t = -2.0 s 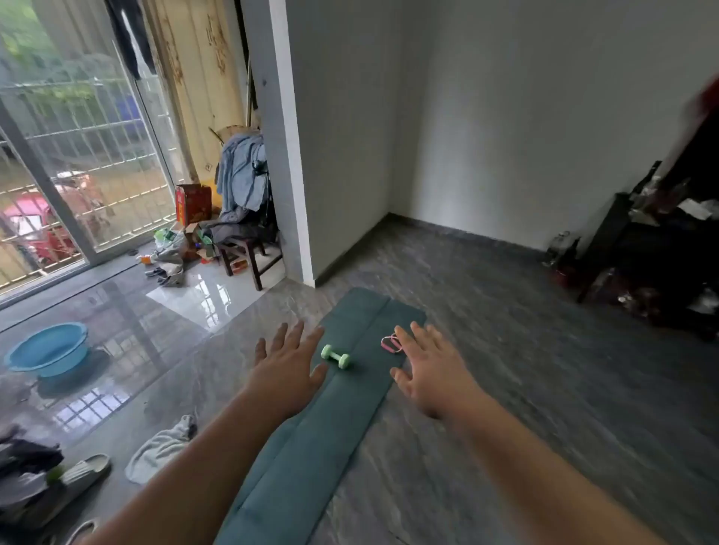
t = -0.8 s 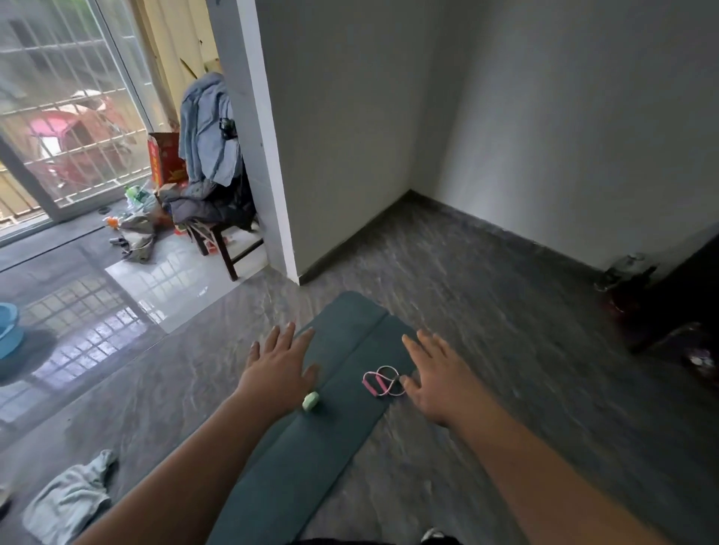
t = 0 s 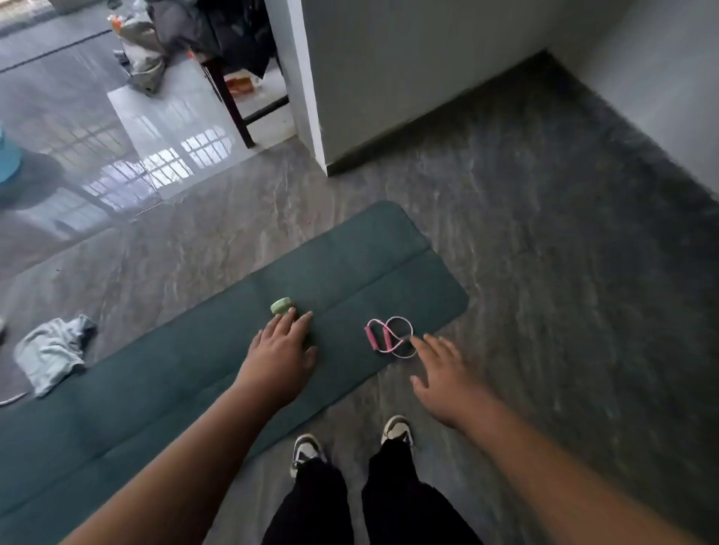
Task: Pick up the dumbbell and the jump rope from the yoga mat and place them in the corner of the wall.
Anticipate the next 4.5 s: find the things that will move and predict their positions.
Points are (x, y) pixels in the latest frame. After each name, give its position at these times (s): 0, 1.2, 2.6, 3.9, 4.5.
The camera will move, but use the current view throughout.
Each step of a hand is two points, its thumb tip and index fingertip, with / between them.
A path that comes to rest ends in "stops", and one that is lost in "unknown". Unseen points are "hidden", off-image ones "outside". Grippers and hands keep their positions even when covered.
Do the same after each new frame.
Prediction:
light green dumbbell: (284, 310) (284, 310) (302, 339) outside outside
pink jump rope: (390, 336) (388, 334) (351, 334) outside outside
left hand: (315, 345)/(307, 309) (317, 349)/(322, 332) (309, 338)/(301, 334) outside outside
right hand: (412, 371)/(416, 328) (374, 346)/(369, 327) (356, 348)/(344, 338) outside outside

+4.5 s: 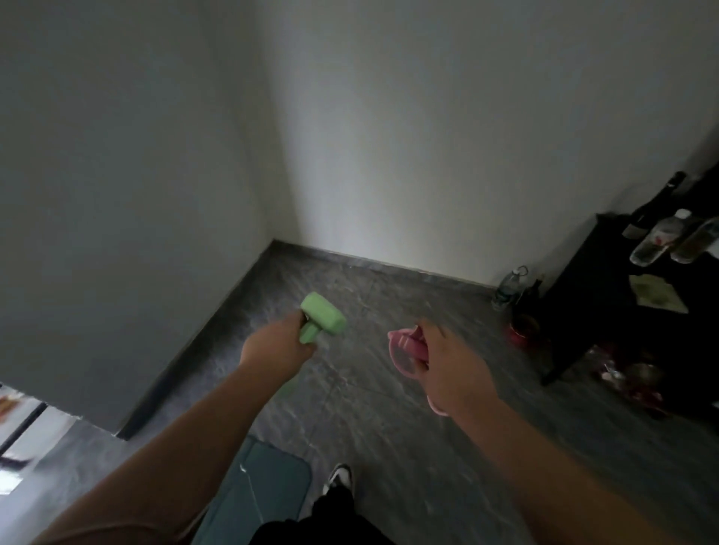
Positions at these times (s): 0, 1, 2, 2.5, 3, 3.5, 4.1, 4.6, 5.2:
light green dumbbell: (307, 337) (326, 191) (321, 216) (334, 260) stops
pink jump rope: (412, 355) (368, 140) (349, 179) (352, 232) (350, 243) (351, 245) (352, 257) stops
left hand: (316, 341)/(308, 317) (332, 190)/(329, 183) (323, 214)/(324, 214) (337, 261)/(340, 259) (333, 264)/(339, 263) (332, 265)/(338, 260) (339, 266)/(344, 260) (351, 271)/(359, 266) (354, 282)/(355, 280)
right hand: (405, 347)/(415, 332) (379, 187)/(382, 177) (359, 220)/(363, 214) (359, 259)/(362, 255) (359, 265)/(363, 261) (362, 265)/(366, 260) (355, 281)/(355, 277) (365, 277)/(367, 275) (362, 283)/(362, 281)

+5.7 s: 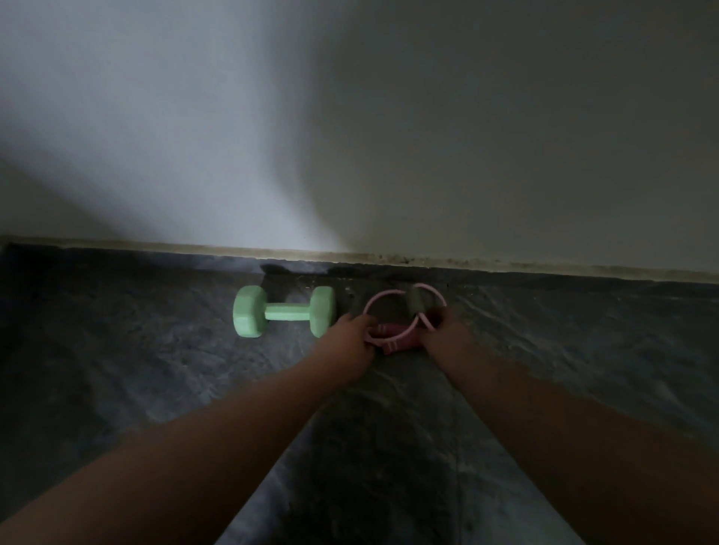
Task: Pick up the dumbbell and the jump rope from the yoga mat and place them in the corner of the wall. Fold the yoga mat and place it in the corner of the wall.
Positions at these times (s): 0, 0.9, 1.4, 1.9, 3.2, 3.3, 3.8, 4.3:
left hand: (372, 344)/(376, 318) (273, 408)/(287, 322) unknown
right hand: (412, 332)/(424, 312) (412, 421)/(412, 341) unknown

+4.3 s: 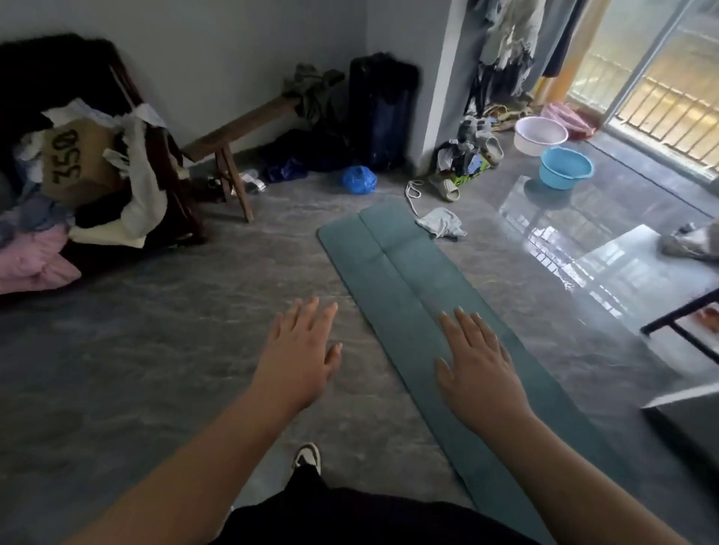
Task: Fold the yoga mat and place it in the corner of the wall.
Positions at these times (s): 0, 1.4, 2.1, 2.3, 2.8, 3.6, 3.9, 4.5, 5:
green yoga mat: (433, 317) (433, 317) (441, 339) (442, 338) (441, 334) (465, 330) stops
left hand: (338, 341)/(331, 300) (410, 329)/(425, 324) (396, 353)/(414, 351) (397, 353)/(414, 351) (413, 331)/(427, 336) (467, 298)/(483, 293) (457, 315)/(470, 308) (452, 326)/(460, 319) (451, 329)/(460, 319)
right hand: (436, 356)/(447, 311) (422, 361)/(436, 351) (402, 378)/(416, 361) (407, 376)/(417, 364) (432, 355)/(434, 350) (472, 333)/(484, 320) (469, 332)/(480, 326) (463, 341)/(477, 338) (462, 342)/(476, 340)

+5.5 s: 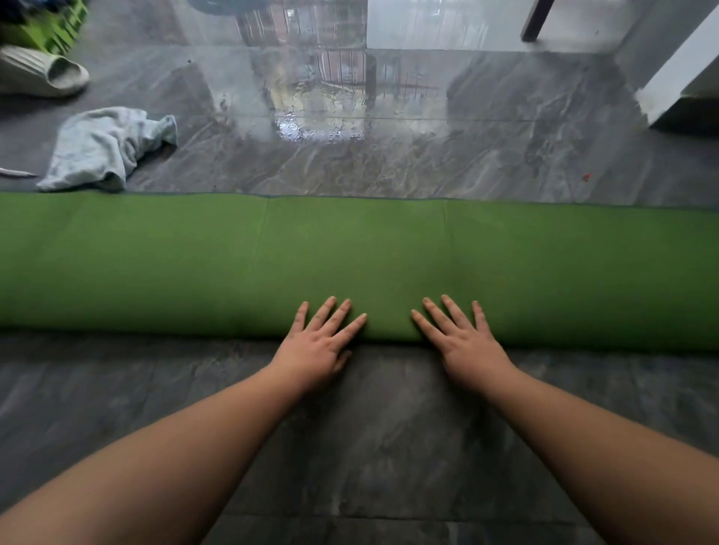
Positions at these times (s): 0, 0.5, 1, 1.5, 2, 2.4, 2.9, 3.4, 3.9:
green yoga mat: (354, 270) (358, 275) (372, 313) (385, 318) (495, 298) (506, 308) (507, 308) (456, 311) (389, 322)
left hand: (353, 348)/(362, 309) (321, 341)/(364, 309) (339, 401)/(376, 364) (477, 366)/(498, 320) (604, 373)/(635, 332) (595, 378)/(637, 354) (583, 378)/(627, 354) (516, 378)/(544, 331) (443, 403)/(471, 358)
right hand: (447, 349)/(416, 305) (463, 351)/(412, 311) (463, 410)/(434, 361) (535, 390)/(530, 343) (706, 405)/outside outside outside (686, 401)/(716, 345) (534, 395)/(540, 333)

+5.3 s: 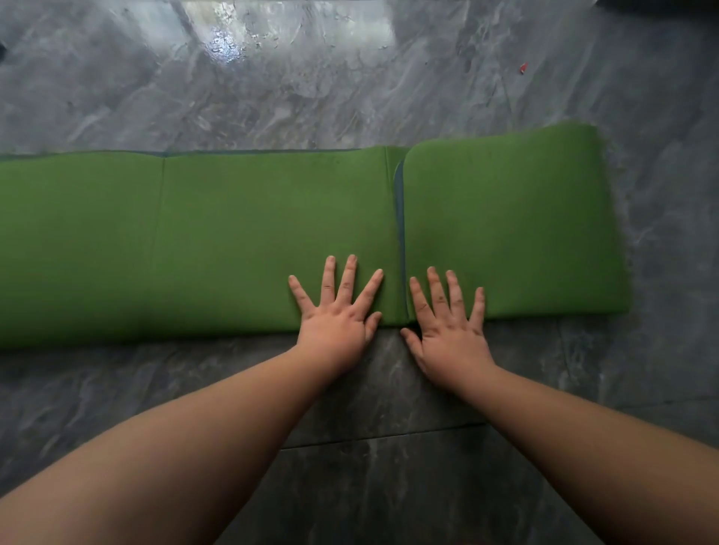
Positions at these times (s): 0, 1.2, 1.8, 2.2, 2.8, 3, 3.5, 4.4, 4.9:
green yoga mat: (286, 242) (190, 237) outside outside outside outside outside outside outside
left hand: (379, 309)/(376, 267) (308, 257)/(295, 165) outside outside outside outside outside (43, 143)/(88, 103) outside
right hand: (403, 327)/(417, 277) (383, 247)/(396, 167) outside outside outside outside outside/(7, 90) (148, 133)/(190, 78) outside

